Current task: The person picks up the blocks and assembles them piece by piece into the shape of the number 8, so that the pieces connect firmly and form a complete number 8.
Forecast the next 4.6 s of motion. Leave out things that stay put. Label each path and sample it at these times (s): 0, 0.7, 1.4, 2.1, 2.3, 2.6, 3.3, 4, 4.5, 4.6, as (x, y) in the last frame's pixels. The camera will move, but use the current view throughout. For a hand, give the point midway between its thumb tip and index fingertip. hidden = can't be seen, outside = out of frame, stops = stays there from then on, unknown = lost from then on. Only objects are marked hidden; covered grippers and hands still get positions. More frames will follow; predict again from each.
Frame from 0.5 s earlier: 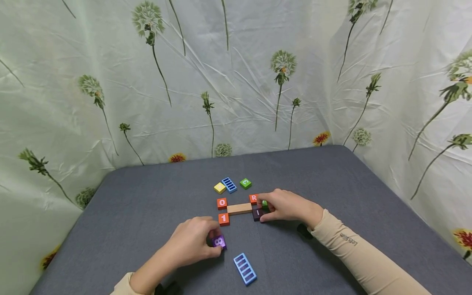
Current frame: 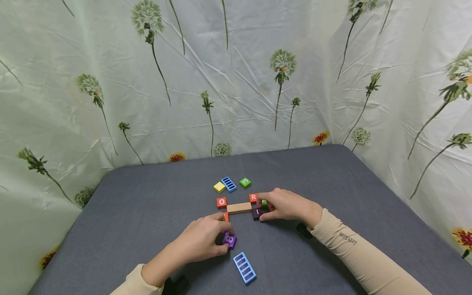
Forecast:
purple number 8 tile: (229, 240) (230, 239) (230, 231) stops
left hand: (228, 246) (227, 246) (224, 238) (224, 237) (224, 237) (224, 236) (222, 229) stops

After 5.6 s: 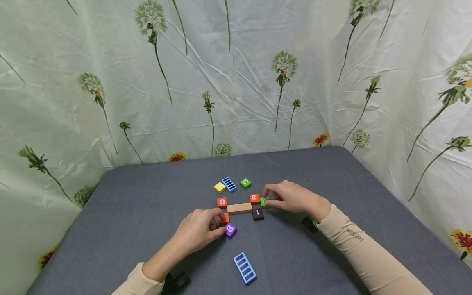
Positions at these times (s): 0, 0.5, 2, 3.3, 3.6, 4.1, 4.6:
green letter C tile: (265, 202) (266, 202) (274, 217) (258, 227) (255, 226) stops
right hand: (263, 204) (267, 205) (276, 221) (261, 234) (258, 233) stops

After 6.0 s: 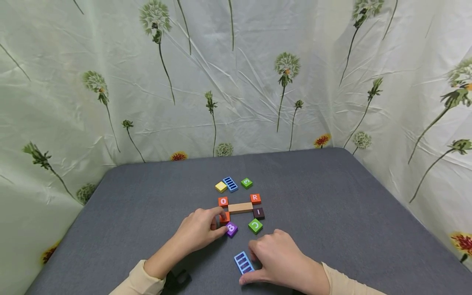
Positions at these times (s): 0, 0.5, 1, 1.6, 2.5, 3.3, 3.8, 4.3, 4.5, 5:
blue ladder-pattern block: (245, 265) (245, 263) (246, 257) (248, 245) (245, 239) stops
right hand: (246, 275) (248, 275) (251, 263) (253, 247) (249, 241) (247, 240) (248, 240) (251, 232) (255, 229) (257, 230)

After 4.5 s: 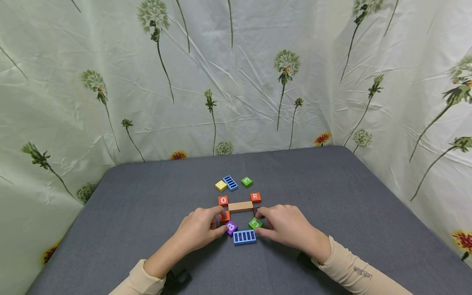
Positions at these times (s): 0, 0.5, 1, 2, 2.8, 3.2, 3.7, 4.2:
left hand: (225, 227) (225, 226) (225, 227) (225, 226) (225, 226) (224, 224) (214, 202) (218, 200)
right hand: (255, 228) (257, 229) (256, 228) (247, 242) (247, 240) (249, 232) (260, 204) (263, 197)

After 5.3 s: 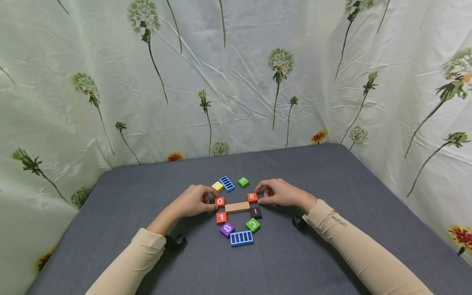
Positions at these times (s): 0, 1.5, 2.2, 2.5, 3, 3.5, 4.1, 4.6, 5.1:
left hand: (216, 205) (215, 188) (222, 186) (219, 188) stops

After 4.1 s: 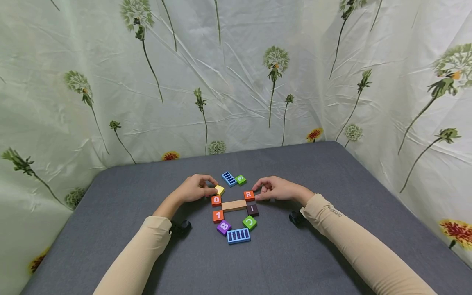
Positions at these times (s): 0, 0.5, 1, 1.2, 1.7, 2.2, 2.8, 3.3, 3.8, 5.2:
right hand: (253, 196) (253, 196) (253, 196) (253, 195) (253, 195) (253, 189) (245, 179) (240, 180) stops

